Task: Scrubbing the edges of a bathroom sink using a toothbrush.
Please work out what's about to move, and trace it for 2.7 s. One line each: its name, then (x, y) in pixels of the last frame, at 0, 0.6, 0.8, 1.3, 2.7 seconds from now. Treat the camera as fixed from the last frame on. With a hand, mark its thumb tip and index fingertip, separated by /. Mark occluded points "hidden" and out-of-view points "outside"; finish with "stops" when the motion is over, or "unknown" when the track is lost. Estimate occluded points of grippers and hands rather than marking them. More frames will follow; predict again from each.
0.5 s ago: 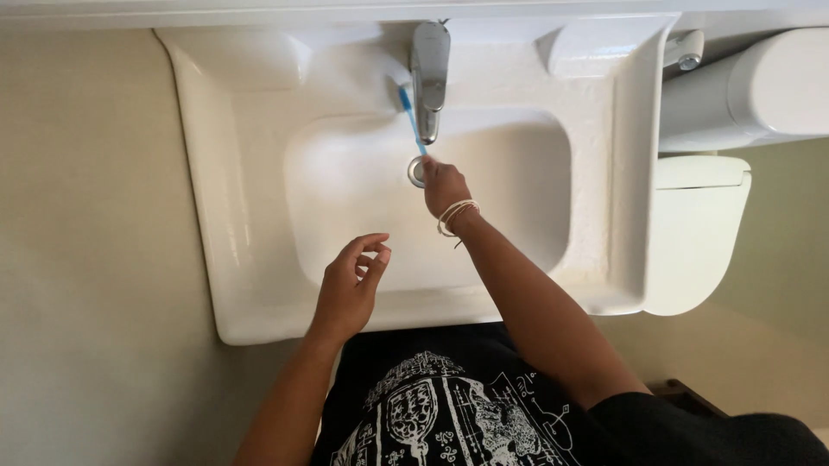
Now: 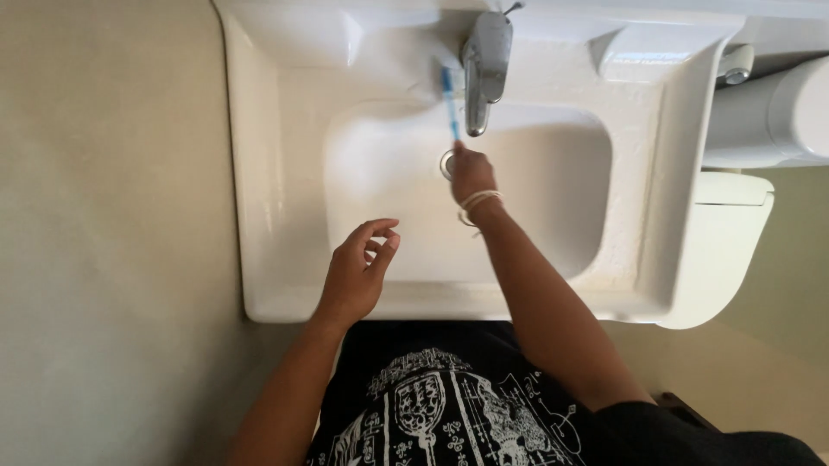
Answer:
blue and white toothbrush: (452, 110) (354, 128) (425, 137) (508, 112) (457, 103)
left hand: (399, 240)/(398, 226) (378, 239)/(381, 224) (380, 235)/(382, 220) (402, 229)/(402, 215) (388, 235)/(390, 222)
right hand: (449, 146)/(448, 166) (392, 158)/(393, 167) (446, 177)/(443, 185) (520, 124)/(508, 157) (453, 135)/(446, 169)

